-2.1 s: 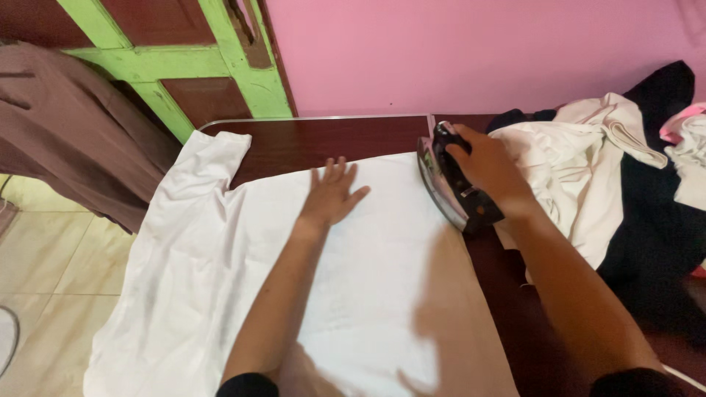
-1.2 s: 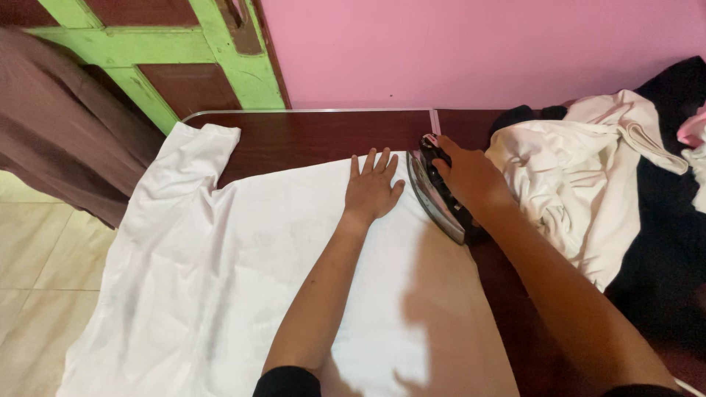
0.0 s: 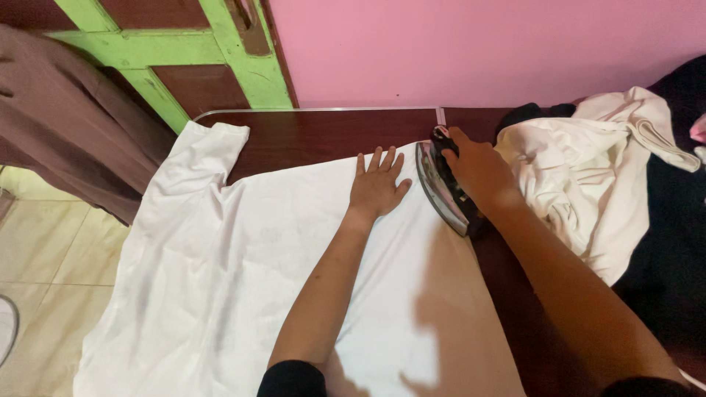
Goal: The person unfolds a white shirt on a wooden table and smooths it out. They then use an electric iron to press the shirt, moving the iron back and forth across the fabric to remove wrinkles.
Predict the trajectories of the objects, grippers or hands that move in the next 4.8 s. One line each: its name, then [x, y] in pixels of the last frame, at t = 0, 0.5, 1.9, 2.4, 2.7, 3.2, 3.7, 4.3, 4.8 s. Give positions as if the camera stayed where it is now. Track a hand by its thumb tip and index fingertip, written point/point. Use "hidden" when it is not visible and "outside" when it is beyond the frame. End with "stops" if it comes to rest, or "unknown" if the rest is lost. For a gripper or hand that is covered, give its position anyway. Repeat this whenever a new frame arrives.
black and silver electric iron: [450, 187] [462, 193] [393, 241] [394, 207] [393, 218] [393, 227] [372, 204] [370, 256] [367, 208]
left hand: [409, 181]/[400, 155] [409, 181]/[400, 154] [286, 215]/[272, 187] [285, 216]/[270, 189] [283, 214]/[270, 189] [284, 212]/[270, 188] [298, 219]/[288, 193] [290, 216]/[289, 194] [304, 231]/[284, 194]
right hand: [445, 151]/[450, 132] [460, 155]/[465, 134] [381, 231]/[354, 208] [376, 180]/[369, 154] [381, 199]/[364, 180] [381, 213]/[362, 195] [355, 180]/[353, 161] [359, 250]/[333, 235] [349, 184]/[350, 166]

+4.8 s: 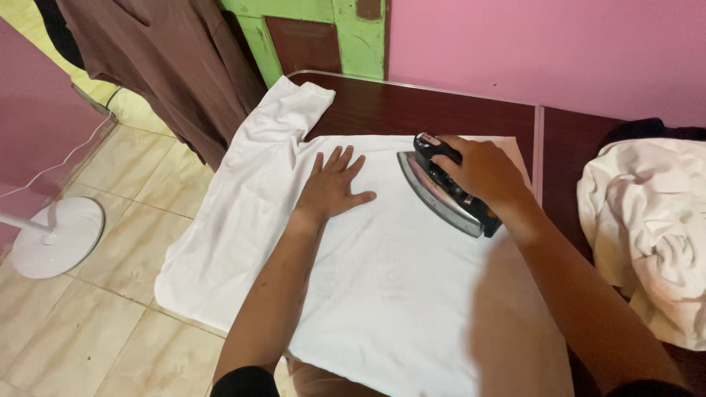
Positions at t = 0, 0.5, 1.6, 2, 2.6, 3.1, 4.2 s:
black and silver electric iron: [447, 189] [450, 219] [454, 241] [455, 193] [452, 223] [449, 195] [436, 182]
left hand: [374, 198]/[361, 159] [373, 203]/[357, 157] [372, 198]/[354, 155] [371, 202]/[354, 155] [367, 188]/[354, 155] [362, 191]/[353, 156] [361, 189]/[350, 154]
right hand: [437, 160]/[439, 142] [438, 205]/[420, 182] [450, 234]/[418, 210] [442, 169]/[442, 148] [440, 210]/[420, 187] [437, 173]/[433, 152] [424, 156]/[422, 140]

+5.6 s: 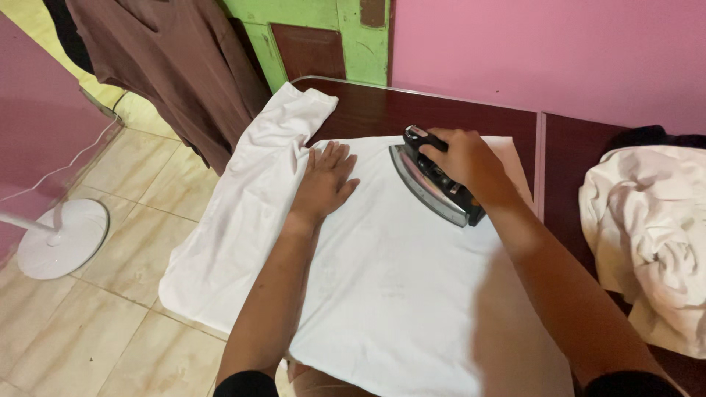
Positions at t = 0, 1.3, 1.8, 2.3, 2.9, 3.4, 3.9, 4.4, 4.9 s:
black and silver electric iron: [437, 180] [415, 181] [421, 229] [428, 176] [447, 232] [468, 180] [460, 214] [468, 175] [400, 173]
left hand: [355, 182]/[352, 158] [355, 179]/[340, 150] [347, 176]/[340, 153] [348, 175]/[340, 152] [347, 177]/[340, 153] [347, 178]/[340, 153] [348, 177]/[341, 153] stops
right hand: [423, 149]/[427, 131] [399, 156]/[401, 135] [413, 221]/[390, 199] [416, 146]/[424, 129] [434, 224]/[416, 199] [458, 148]/[465, 130] [450, 199]/[434, 178] [458, 142]/[463, 126] [383, 143]/[388, 125]

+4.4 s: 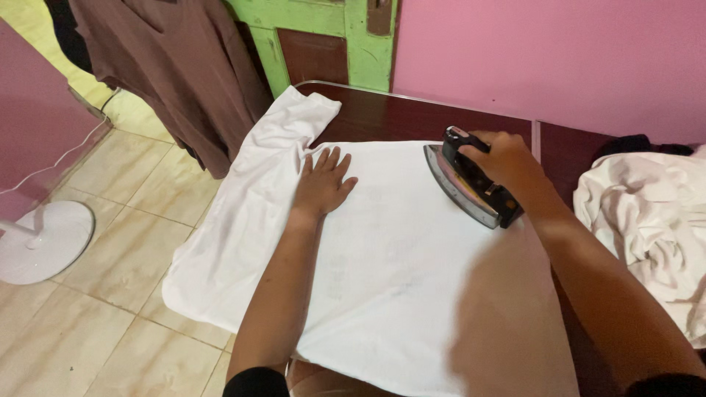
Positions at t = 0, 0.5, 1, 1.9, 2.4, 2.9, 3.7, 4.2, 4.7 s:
black and silver electric iron: [471, 182] [406, 178] [401, 169] [441, 162] [475, 166] [495, 169] [521, 179] [532, 215] [474, 268]
left hand: [353, 180]/[346, 156] [352, 177]/[343, 153] [360, 183]/[331, 149] [364, 174]/[326, 142] [365, 175]/[329, 143] [364, 176]/[329, 144] [364, 174]/[330, 141] [357, 169]/[330, 144] [392, 194]/[391, 170]
right hand: [463, 149]/[467, 135] [391, 148]/[395, 131] [385, 138]/[391, 127] [434, 127]/[444, 128] [468, 131]/[479, 129] [487, 133]/[502, 124] [523, 143]/[539, 138] [536, 187]/[543, 168] [465, 254]/[457, 227]

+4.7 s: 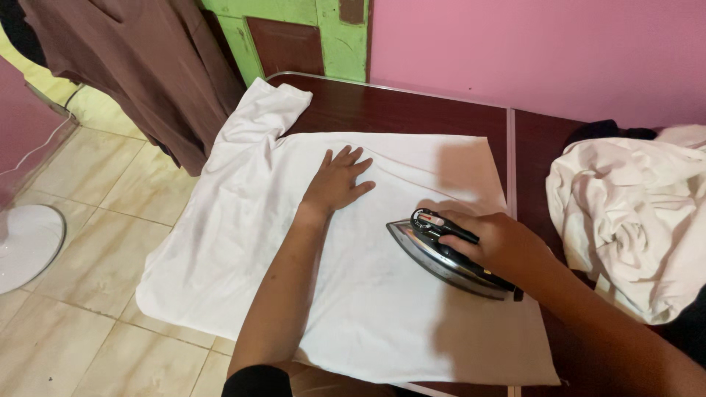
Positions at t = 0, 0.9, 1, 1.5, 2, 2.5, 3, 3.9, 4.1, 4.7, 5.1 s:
black and silver electric iron: [452, 256] [479, 279] [491, 283] [468, 199] [455, 188] [451, 214] [456, 195] [448, 219] [443, 209] [443, 229] [450, 204]
left hand: [372, 185]/[370, 161] [369, 182]/[362, 155] [370, 181]/[363, 155] [386, 200]/[373, 161] [389, 207]/[372, 160] [369, 182]/[348, 149] [366, 175]/[351, 147] [381, 168]/[377, 138] stops
right hand: [443, 242]/[434, 216] [470, 264]/[464, 234] [484, 267]/[482, 236] [459, 176]/[457, 156] [448, 157]/[456, 149] [437, 197]/[428, 174] [444, 171]/[442, 151] [430, 206]/[416, 180] [428, 194]/[417, 172] [434, 218]/[416, 190] [438, 176]/[439, 160]

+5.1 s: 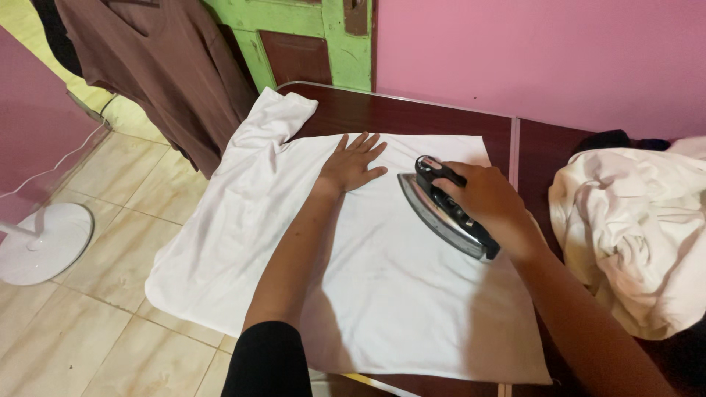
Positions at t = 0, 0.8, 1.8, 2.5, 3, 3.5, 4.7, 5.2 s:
black and silver electric iron: [448, 211] [442, 243] [448, 251] [412, 192] [417, 229] [426, 187] [426, 181] [423, 200]
left hand: [385, 170]/[383, 143] [385, 169]/[384, 144] [344, 201]/[322, 166] [343, 211]/[321, 171] [338, 222]/[321, 174] [341, 224]/[322, 175] [341, 224]/[323, 175] [340, 207]/[324, 173]
right hand: [436, 182]/[438, 167] [428, 234]/[413, 211] [438, 245]/[413, 215] [398, 168]/[396, 152] [404, 223]/[388, 202] [411, 164]/[411, 149] [415, 158]/[418, 143] [410, 183]/[401, 162]

